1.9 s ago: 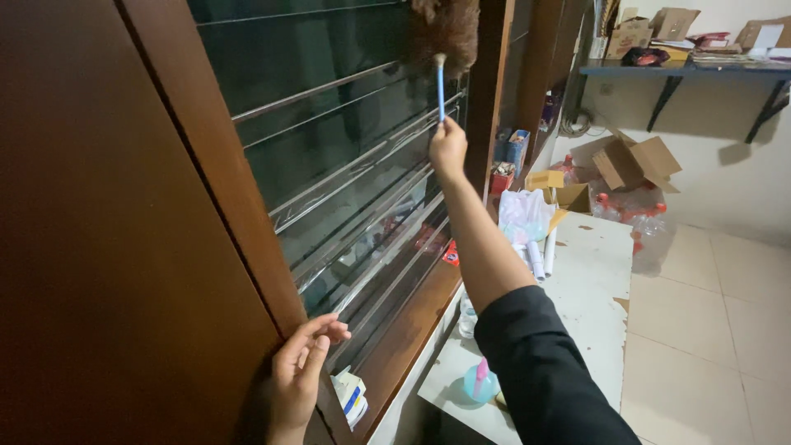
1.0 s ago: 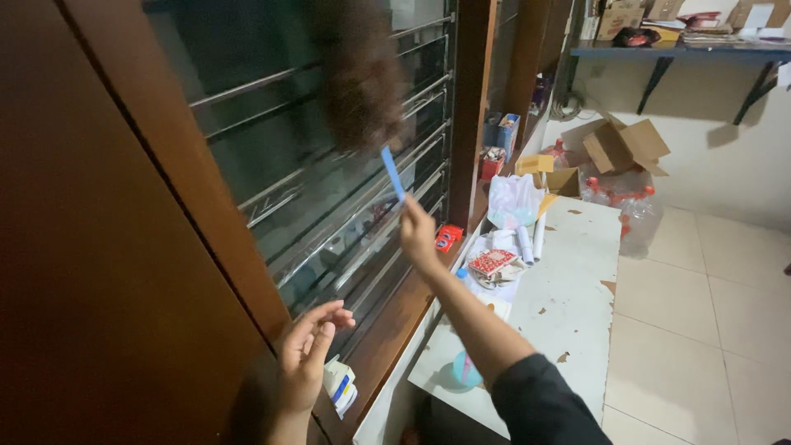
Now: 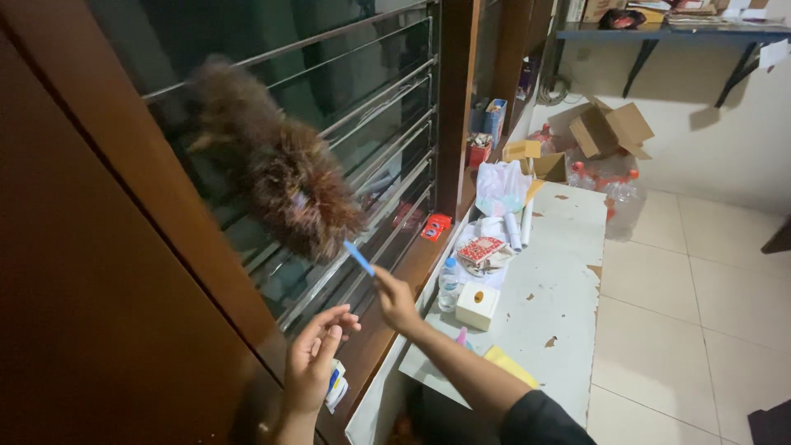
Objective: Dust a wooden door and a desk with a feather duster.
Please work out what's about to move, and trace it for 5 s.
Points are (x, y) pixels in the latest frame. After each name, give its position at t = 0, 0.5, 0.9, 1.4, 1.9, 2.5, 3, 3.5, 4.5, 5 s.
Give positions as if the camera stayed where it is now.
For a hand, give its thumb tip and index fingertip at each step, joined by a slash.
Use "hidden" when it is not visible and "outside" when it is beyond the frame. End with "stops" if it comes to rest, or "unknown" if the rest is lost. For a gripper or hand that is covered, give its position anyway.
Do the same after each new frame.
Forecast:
brown feather duster with blue handle: (297, 185) (426, 106) (321, 189) (352, 228) (423, 147) (328, 262) (421, 152) (347, 239) (384, 195) (357, 230)
left hand: (336, 327)/(347, 308) (331, 333)/(341, 315) (340, 331)/(349, 313) (336, 329)/(347, 312) (329, 334)/(340, 318) (342, 333)/(354, 318) (337, 340)/(348, 324) (343, 335)/(355, 322) (336, 340)/(347, 324) (350, 341)/(362, 325)
right hand: (374, 285)/(369, 269) (436, 188)/(430, 184) (380, 306)/(375, 289) (393, 329)/(390, 315) (435, 227)/(433, 219) (407, 359)/(402, 344) (442, 226)/(440, 222) (404, 353)/(399, 334) (416, 301)/(413, 297) (414, 327)/(411, 317)

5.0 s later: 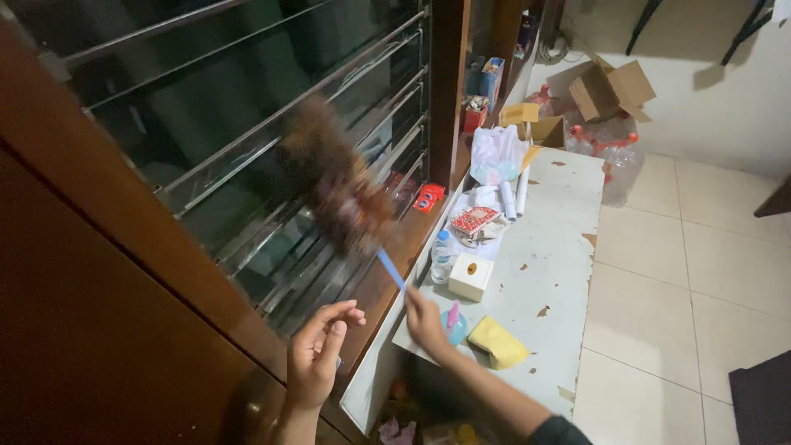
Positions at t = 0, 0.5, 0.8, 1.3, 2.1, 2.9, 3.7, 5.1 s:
brown feather duster with blue handle: (349, 200) (421, 154) (378, 222) (392, 213) (370, 269) (409, 222) (433, 207) (413, 233)
left hand: (343, 323)/(355, 306) (329, 325)/(340, 309) (332, 323)/(342, 307) (338, 322)/(351, 305) (338, 325)/(349, 310) (333, 333)/(344, 318) (335, 339)/(347, 323) (325, 354)/(337, 337)
right hand: (408, 299)/(404, 290) (439, 223)/(437, 220) (417, 326)/(415, 315) (437, 302)/(434, 296) (443, 367)/(440, 355) (434, 298)/(433, 291) (461, 279)/(461, 272) (441, 296)/(440, 289)

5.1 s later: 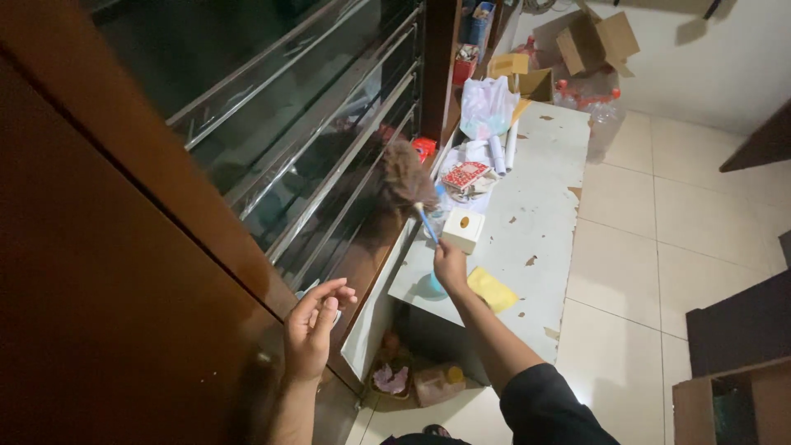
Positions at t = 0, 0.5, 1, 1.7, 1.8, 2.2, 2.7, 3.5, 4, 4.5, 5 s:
brown feather duster with blue handle: (409, 183) (375, 254) (389, 264) (386, 238) (377, 259) (379, 261) (395, 198) (375, 275) (383, 296) (473, 327) (449, 359)
left hand: (333, 297)/(344, 282) (336, 297)/(347, 281) (337, 299)/(348, 284) (333, 305)/(342, 291) (333, 306)/(342, 290) (335, 304)/(345, 290) (337, 310)/(346, 296) (353, 371)/(367, 357) (378, 414)/(393, 407) (482, 444)/(477, 425) outside
right hand: (438, 245)/(437, 239) (432, 324)/(430, 312) (447, 333)/(436, 311) (409, 297)/(405, 292) (417, 331)/(405, 312) (427, 317)/(420, 306) (408, 247)/(404, 237) (411, 340)/(408, 326) (422, 400)/(420, 380) outside outside

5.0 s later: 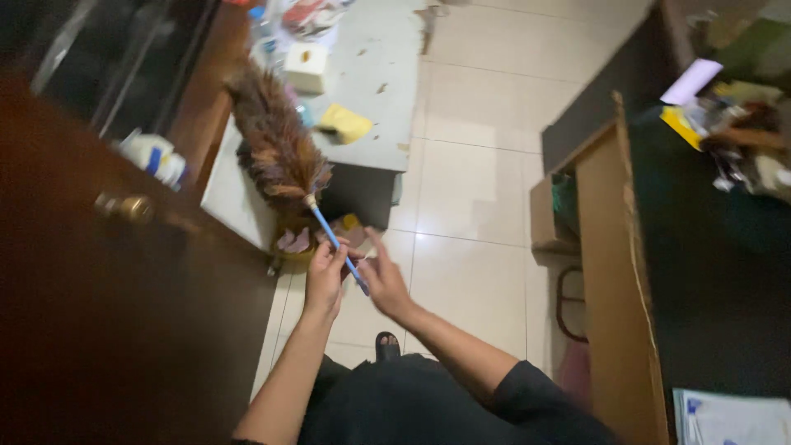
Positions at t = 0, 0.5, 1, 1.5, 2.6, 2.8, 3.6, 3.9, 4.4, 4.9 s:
brown feather duster with blue handle: (287, 153) (165, 225) outside (27, 309) (148, 400) (7, 400) outside (107, 342) outside outside
left hand: (341, 244)/(345, 241) (231, 321)/(237, 306) (96, 427)/(102, 400) outside/(106, 422) outside outside outside outside outside outside
right hand: (363, 263)/(370, 228) (339, 292)/(328, 278) (290, 347)/(276, 336) (294, 360)/(283, 344) (272, 344)/(250, 328) (264, 349)/(238, 334) (233, 354)/(206, 313) (229, 355)/(207, 319) (212, 376)/(191, 345) (216, 363)/(197, 343)

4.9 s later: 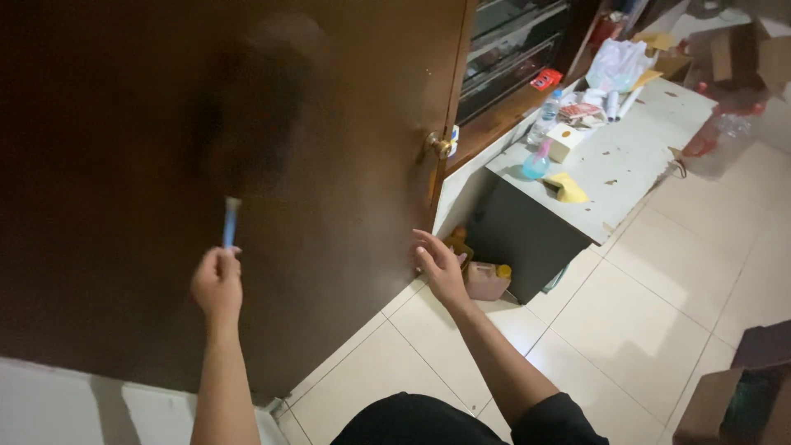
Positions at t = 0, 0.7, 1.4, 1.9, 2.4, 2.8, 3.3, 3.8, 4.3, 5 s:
brown feather duster with blue handle: (251, 133) (211, 160) (261, 132) (308, 111) (344, 85) (381, 98) (376, 21) outside outside (397, 89)
left hand: (232, 255)/(242, 254) (214, 295)/(221, 294) (262, 260)/(275, 268) (284, 230)/(293, 241) (279, 184)/(288, 197) (300, 157)/(302, 172) (299, 106)/(305, 128) (312, 54)/(321, 78) outside/(333, 28) (334, 169)/(339, 184)
right hand: (419, 250)/(413, 234) (439, 224)/(431, 199) (479, 236)/(469, 207) (481, 236)/(474, 205) (488, 221)/(487, 190) (473, 225)/(466, 204) (462, 203)/(472, 165) (483, 169)/(482, 141) (494, 143)/(487, 120) (486, 161)/(478, 140)

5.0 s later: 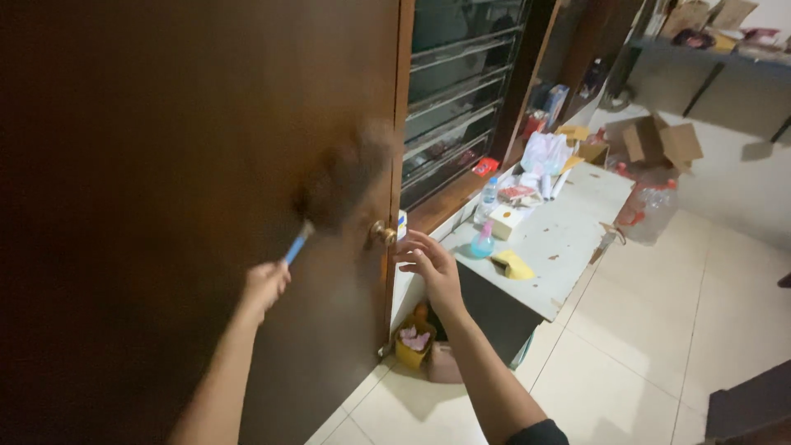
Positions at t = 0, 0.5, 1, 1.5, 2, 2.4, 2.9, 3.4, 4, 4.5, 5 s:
brown feather duster with blue handle: (340, 189) (325, 267) (325, 308) (336, 338) (352, 341) (370, 317) (363, 287) (377, 250) (385, 234) (375, 227) (389, 208)
left hand: (282, 266)/(287, 280) (268, 344)/(271, 358) (267, 389)/(267, 406) (278, 390)/(275, 408) (303, 371)/(297, 388) (325, 355)/(323, 369) (319, 353)/(316, 364) (337, 317)/(338, 327) (333, 288)/(334, 299) (328, 282)/(337, 285) (337, 277)/(344, 279)
right hand: (415, 251)/(408, 233) (416, 275)/(409, 259) (404, 310)/(402, 288) (430, 317)/(414, 304) (463, 302)/(437, 296) (495, 290)/(472, 283) (507, 286)/(484, 282) (503, 283)/(482, 280) (484, 286)/(464, 279) (450, 304)/(436, 293) (449, 332)/(457, 303)

